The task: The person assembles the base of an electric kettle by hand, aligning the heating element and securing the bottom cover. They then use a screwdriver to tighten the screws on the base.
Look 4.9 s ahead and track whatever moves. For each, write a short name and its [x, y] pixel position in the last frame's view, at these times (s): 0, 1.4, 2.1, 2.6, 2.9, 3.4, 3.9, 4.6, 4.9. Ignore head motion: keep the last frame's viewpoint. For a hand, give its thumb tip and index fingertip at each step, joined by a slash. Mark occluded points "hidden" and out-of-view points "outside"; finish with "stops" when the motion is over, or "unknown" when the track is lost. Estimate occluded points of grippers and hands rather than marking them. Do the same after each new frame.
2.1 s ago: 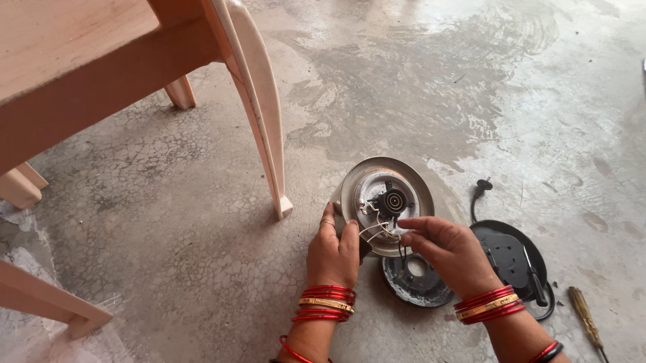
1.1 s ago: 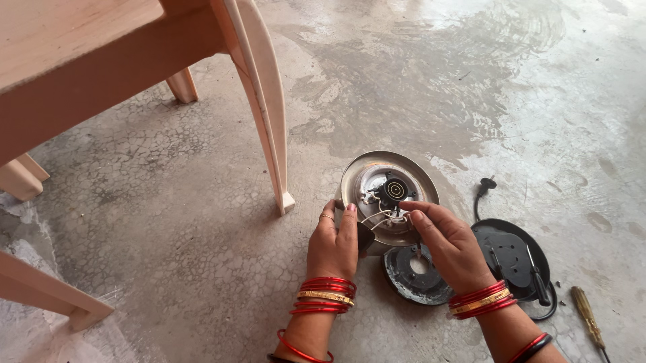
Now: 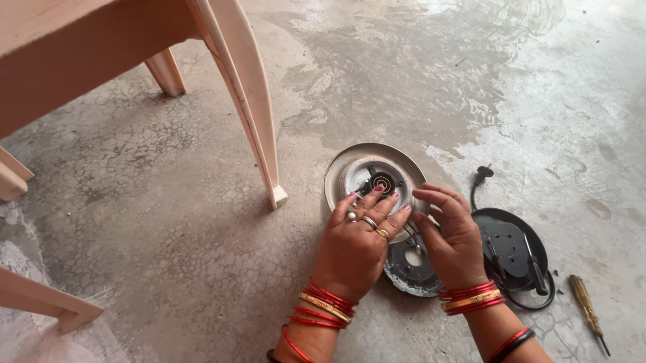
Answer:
steel electric kettle body: [374, 190] [350, 189] [349, 189] [354, 191] [359, 190] [365, 192] [361, 189] [363, 186] [360, 183]
black round kettle bottom cover: [414, 262] [427, 253] [432, 223] [417, 222] [423, 245] [430, 252] [414, 250] [404, 246] [393, 250]
left hand: [385, 230]/[408, 207] [377, 211]/[382, 194] [375, 204]/[373, 192] [382, 210]/[374, 188] [381, 212]/[375, 188] [385, 223]/[372, 184] [383, 220]/[377, 195] [374, 217]/[363, 205] [365, 216]/[361, 200]
right hand: [417, 217]/[416, 194] [391, 264]/[398, 255] [387, 245]/[399, 236] [382, 253]/[377, 222] [396, 218]/[397, 191] [391, 195]/[386, 185] [390, 189]/[384, 185] [379, 175]/[373, 169] [385, 165]/[375, 167]

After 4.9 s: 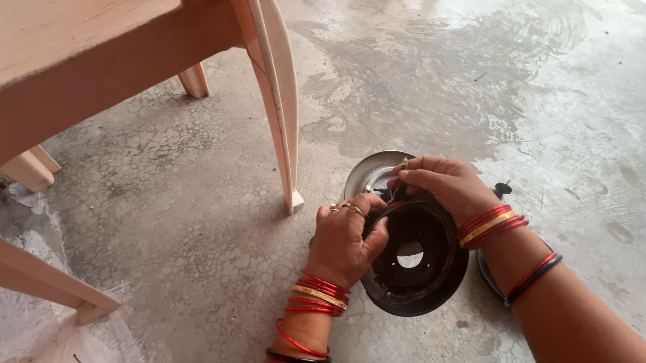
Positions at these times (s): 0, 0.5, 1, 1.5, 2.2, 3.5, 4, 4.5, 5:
steel electric kettle body: [382, 188] [383, 157] [399, 214] [394, 214] [417, 231] [416, 246] [418, 250] [420, 249] [423, 248]
black round kettle bottom cover: [411, 255] [380, 224] [335, 175] [334, 172] [357, 174] [409, 172] [421, 181] [428, 192] [436, 195]
left hand: [386, 220]/[382, 204] [330, 193]/[327, 175] [280, 177]/[267, 156] [290, 175]/[296, 176] [348, 217]/[374, 222] [368, 203]/[359, 158] [368, 199]/[359, 173] [366, 198]/[357, 164] [372, 202]/[364, 168]
right hand: [405, 172]/[395, 173] [400, 164]/[392, 167] [395, 164]/[388, 159] [392, 168]/[390, 162] [418, 170]/[422, 171] [391, 206]/[389, 200] [381, 215]/[379, 207] [380, 211]/[381, 205] [382, 208]/[379, 203]

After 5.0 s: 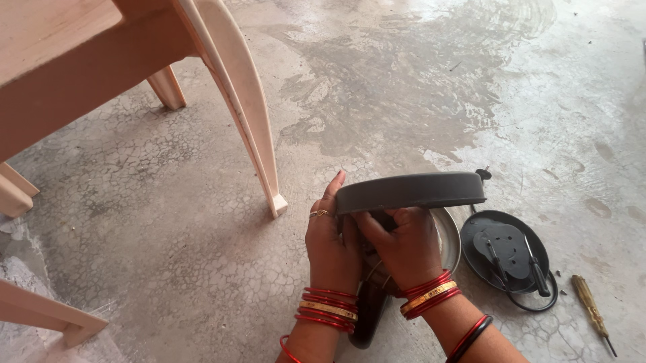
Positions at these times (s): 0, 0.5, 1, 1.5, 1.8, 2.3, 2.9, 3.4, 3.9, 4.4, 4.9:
black round kettle bottom cover: [410, 193] [414, 202] [411, 187] [406, 180] [401, 180] [402, 183] [403, 179] [406, 182] [401, 191] [402, 187] [405, 188]
left hand: [347, 205]/[337, 172] [351, 204]/[342, 172] [349, 200]/[347, 175] [341, 203]/[332, 166] [339, 200]/[337, 171] [341, 201]/[341, 171] [341, 203]/[331, 168] [341, 201]/[327, 166] [340, 199]/[321, 167] [341, 199]/[327, 168] [343, 199]/[329, 168]
right hand: [357, 210]/[355, 205] [362, 214]/[360, 204] [369, 219]/[361, 208] [362, 216]/[365, 206] [358, 212]/[369, 203] [358, 214]/[367, 204] [360, 213]/[371, 205] [362, 211]/[370, 208] [362, 209]/[360, 202] [361, 208]/[356, 199] [362, 206]/[357, 197]

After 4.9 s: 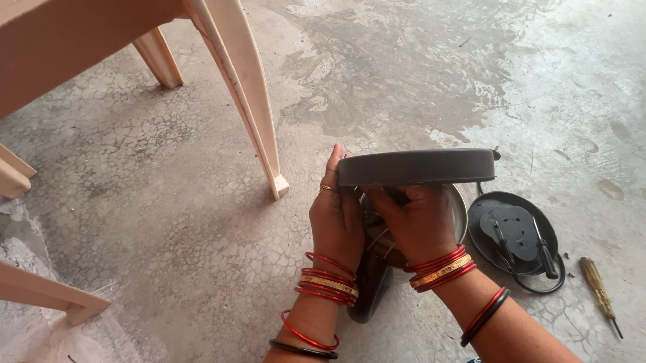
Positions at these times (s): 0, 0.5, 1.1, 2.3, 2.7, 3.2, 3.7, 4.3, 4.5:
black round kettle bottom cover: [416, 167] [421, 164] [423, 152] [425, 179] [434, 180] [435, 183] [425, 182] [433, 185] [432, 185]
left hand: [349, 179]/[335, 146] [356, 179]/[347, 146] [358, 182]/[355, 154] [360, 178]/[356, 154] [364, 185]/[358, 150] [366, 186]/[362, 152] [357, 185]/[355, 153] [368, 192]/[363, 158] [365, 194]/[360, 158]
right hand: [369, 187]/[364, 177] [372, 184]/[368, 178] [378, 183]/[379, 175] [382, 195]/[383, 184] [383, 192]/[382, 181] [386, 194]/[384, 180] [404, 216]/[403, 196] [502, 213]/[466, 180] [528, 198]/[474, 174]

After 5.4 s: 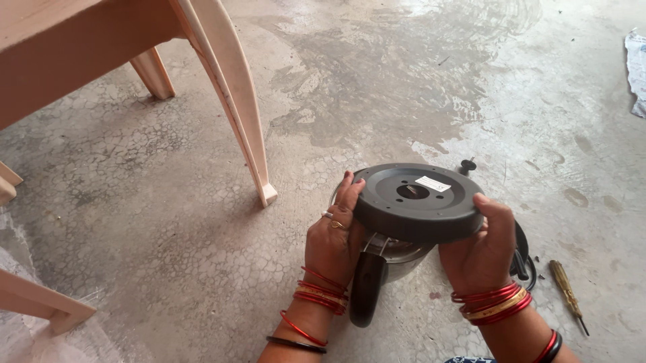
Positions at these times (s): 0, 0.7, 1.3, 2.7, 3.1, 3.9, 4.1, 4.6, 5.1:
steel electric kettle body: [392, 247] [387, 247] [378, 238] [392, 255] [392, 258] [393, 255] [395, 256] [402, 251] [405, 251]
black round kettle bottom cover: [417, 198] [411, 200] [413, 202] [394, 209] [393, 211] [393, 206] [396, 204] [415, 202] [419, 199]
left hand: [366, 211]/[359, 179] [362, 210]/[362, 180] [357, 231]/[346, 177] [351, 204]/[339, 182] [347, 203]/[343, 177] [345, 197]/[343, 173] [351, 197]/[344, 178] [423, 291]/[356, 200] [381, 267]/[357, 192]
right hand: [484, 195]/[444, 179] [455, 198]/[451, 184] [447, 203]/[443, 176] [443, 204]/[444, 180] [440, 213]/[439, 178] [416, 248]/[442, 176] [419, 257]/[421, 192] [381, 232]/[438, 183] [390, 226]/[420, 168]

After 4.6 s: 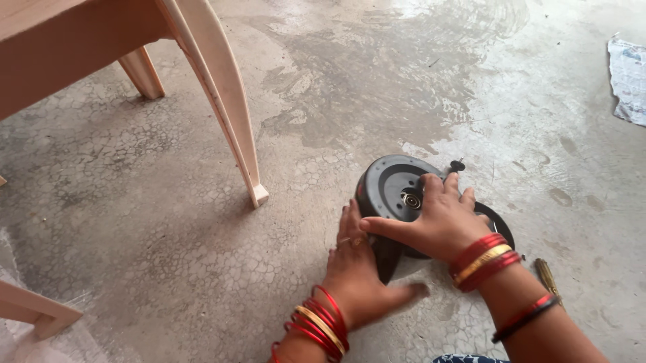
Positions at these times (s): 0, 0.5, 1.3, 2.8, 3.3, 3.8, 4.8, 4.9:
steel electric kettle body: [394, 250] [397, 250] [384, 249] [374, 253] [375, 256] [375, 255] [385, 254] [386, 255]
black round kettle bottom cover: [407, 202] [412, 198] [410, 206] [399, 208] [396, 213] [395, 206] [411, 213] [411, 214]
left hand: [414, 289]/[349, 199] [373, 266]/[350, 191] [361, 237]/[355, 186] [350, 227]/[345, 195] [344, 222]/[343, 192] [336, 223]/[337, 192] [349, 237]/[359, 196] [350, 238]/[361, 195]
right hand: [373, 231]/[430, 182] [382, 225]/[412, 167] [404, 254]/[404, 174] [386, 260]/[376, 184] [400, 235]/[403, 168] [428, 195]/[431, 167] [392, 252]/[384, 178] [392, 255]/[382, 179]

